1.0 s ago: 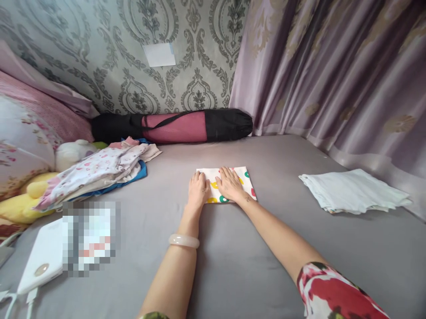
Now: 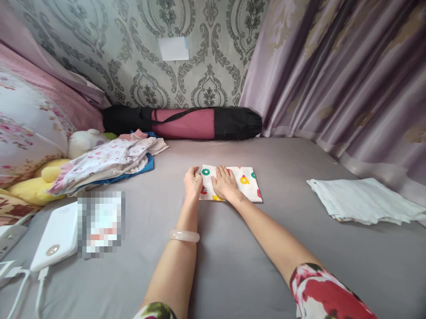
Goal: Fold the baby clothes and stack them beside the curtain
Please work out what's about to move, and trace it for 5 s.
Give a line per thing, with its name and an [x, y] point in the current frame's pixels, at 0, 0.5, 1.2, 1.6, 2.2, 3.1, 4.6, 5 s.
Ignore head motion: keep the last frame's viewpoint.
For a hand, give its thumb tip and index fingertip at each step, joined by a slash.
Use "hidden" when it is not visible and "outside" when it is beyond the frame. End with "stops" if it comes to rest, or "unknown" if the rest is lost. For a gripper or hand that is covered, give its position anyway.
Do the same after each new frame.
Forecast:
left hand: [196, 174]/[199, 168] [193, 173]/[197, 168] [188, 173]/[191, 167] [189, 173]/[192, 167] [192, 173]/[195, 168] [208, 177]/[213, 169] [212, 180]/[216, 174] [212, 180]/[216, 174]
right hand: [213, 177]/[217, 168] [203, 176]/[206, 166] [197, 176]/[202, 167] [196, 183]/[199, 171] [204, 181]/[207, 169] [221, 174]/[222, 165] [233, 173]/[239, 165] [237, 173]/[243, 167]

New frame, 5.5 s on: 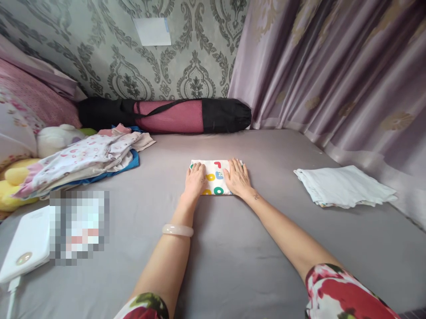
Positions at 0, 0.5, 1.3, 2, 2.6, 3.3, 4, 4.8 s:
folded white garment with colorful letters: [217, 177] [218, 177] [218, 178] [218, 178] [221, 173] [222, 168] [221, 170] [221, 171]
left hand: [201, 174]/[206, 168] [202, 174]/[206, 168] [203, 167]/[206, 165] [204, 168]/[205, 162] [211, 158]/[211, 152] [196, 179]/[208, 176] [215, 164]/[217, 157] [218, 163]/[216, 157]
right hand: [225, 170]/[230, 161] [210, 178]/[212, 167] [233, 164]/[231, 163] [235, 165]/[228, 161] [241, 163]/[234, 155] [248, 177]/[237, 177] [226, 162]/[223, 155] [225, 165]/[226, 157]

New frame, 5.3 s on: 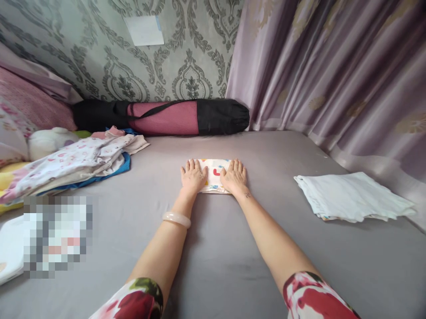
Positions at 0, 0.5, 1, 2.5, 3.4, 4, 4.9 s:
left hand: [206, 167]/[197, 161] [201, 168]/[196, 162] [207, 167]/[201, 160] [202, 159]/[202, 156] [178, 159]/[182, 154] [179, 159]/[181, 154] [185, 159]/[187, 155]
right hand: [224, 169]/[233, 161] [229, 169]/[235, 162] [224, 167]/[230, 159] [216, 169]/[220, 161] [201, 167]/[206, 159] [195, 169]/[202, 160] [201, 169]/[205, 159]

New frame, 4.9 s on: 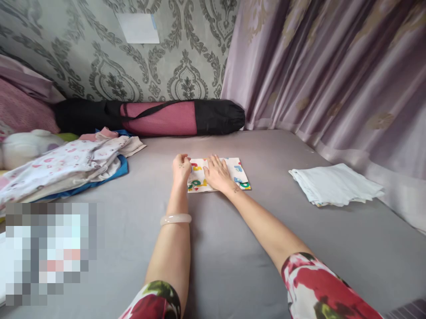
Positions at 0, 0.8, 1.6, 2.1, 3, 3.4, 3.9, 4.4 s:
folded white garment with colorful letters: [216, 175] [217, 175] [215, 175] [218, 175] [219, 175] [223, 177] [303, 170] [361, 178]
left hand: [187, 159]/[188, 155] [194, 159]/[196, 156] [194, 167]/[190, 164] [194, 172]/[190, 174] [196, 168]/[191, 170] [204, 168]/[200, 168] [275, 163]/[271, 163] [324, 176]/[325, 180]
right hand: [204, 168]/[207, 158] [212, 168]/[214, 159] [233, 165]/[232, 157] [243, 166]/[242, 171] [238, 165]/[239, 170] [240, 171]/[244, 172] [318, 166]/[322, 168] [391, 163]/[389, 160]

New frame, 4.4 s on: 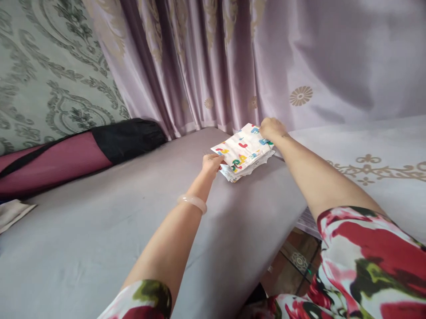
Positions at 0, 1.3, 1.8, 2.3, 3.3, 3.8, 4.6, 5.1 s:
folded white garment with colorful letters: [243, 148] [241, 156] [218, 164] stops
left hand: [224, 157]/[226, 159] [233, 165]/[230, 167] [207, 168]/[213, 168] [137, 199]/[138, 199] unknown
right hand: [261, 130]/[261, 128] [253, 147]/[257, 144] unknown

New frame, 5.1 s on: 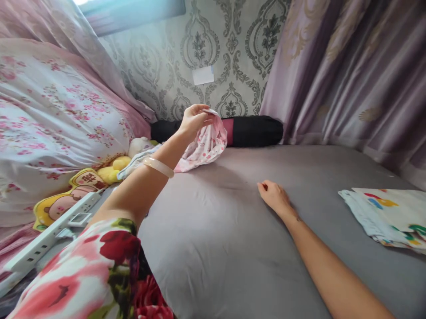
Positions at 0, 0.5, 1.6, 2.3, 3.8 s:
pink patterned long-sleeve baby shirt: [203, 144] [250, 162] [278, 180] [252, 150] [254, 125]
left hand: [211, 114]/[209, 108] [271, 136]/[272, 128] [254, 145]/[251, 146] [224, 105]/[221, 107] [219, 87]/[218, 88]
right hand: [260, 185]/[260, 190] [247, 175]/[253, 175] [307, 164]/[307, 154] unknown

